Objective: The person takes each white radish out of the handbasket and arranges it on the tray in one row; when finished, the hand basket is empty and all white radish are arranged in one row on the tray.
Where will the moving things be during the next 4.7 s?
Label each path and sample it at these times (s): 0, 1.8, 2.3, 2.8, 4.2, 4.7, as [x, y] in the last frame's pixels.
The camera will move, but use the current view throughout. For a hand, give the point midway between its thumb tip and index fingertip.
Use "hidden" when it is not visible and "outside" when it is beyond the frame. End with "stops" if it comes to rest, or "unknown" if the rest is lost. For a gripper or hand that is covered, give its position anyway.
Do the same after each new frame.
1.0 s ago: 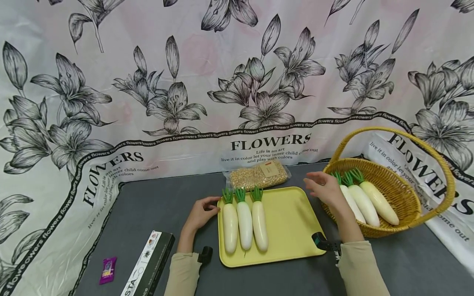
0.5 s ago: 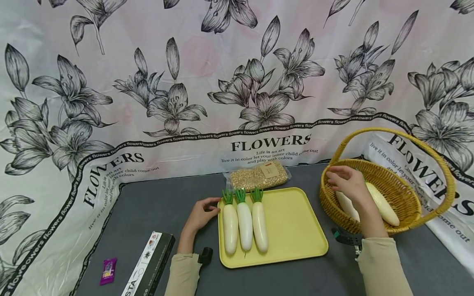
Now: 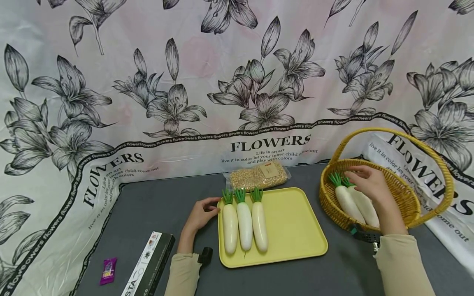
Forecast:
white radish with green top: [364, 204] [364, 204] [362, 204] [362, 202] [351, 188] [348, 188]

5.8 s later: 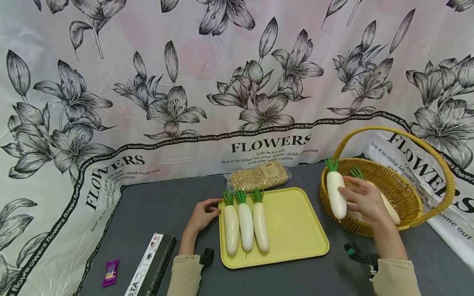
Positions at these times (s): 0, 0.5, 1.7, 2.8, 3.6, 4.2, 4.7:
white radish with green top: [336, 193] [330, 192] [307, 196] [291, 208] [282, 216] [276, 218] [273, 220]
right hand: [341, 181] [334, 179] [314, 182] [297, 196] [286, 203] [279, 205] [279, 207]

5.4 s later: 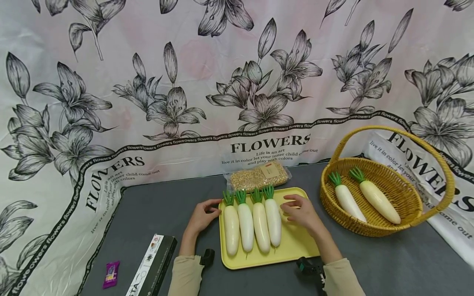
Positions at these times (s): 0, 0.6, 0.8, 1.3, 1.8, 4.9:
right hand: [285, 200] [295, 189] [299, 187] [313, 177] [335, 168] unknown

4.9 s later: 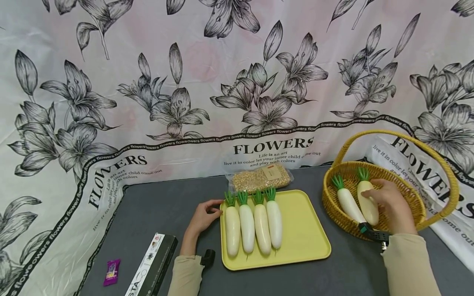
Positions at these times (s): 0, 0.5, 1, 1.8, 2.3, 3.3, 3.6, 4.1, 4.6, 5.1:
cream-white radish with green top: hidden [362, 195] [357, 194] [342, 198] [333, 201] [307, 211] [299, 215] [290, 222] stops

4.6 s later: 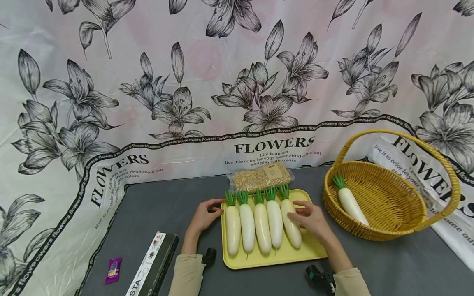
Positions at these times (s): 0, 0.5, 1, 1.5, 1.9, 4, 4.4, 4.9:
white radish with green top: [352, 206] [352, 206] [352, 206] [352, 206] hidden hidden [354, 198] [343, 191]
right hand: [294, 205] [298, 205] [298, 205] [306, 189] [319, 176] unknown

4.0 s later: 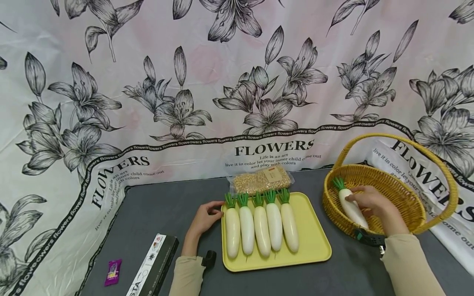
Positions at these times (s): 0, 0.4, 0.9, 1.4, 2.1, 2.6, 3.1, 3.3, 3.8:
white radish with green top: hidden [353, 200] [342, 193] [325, 194] [304, 207] [304, 216] [303, 220] stops

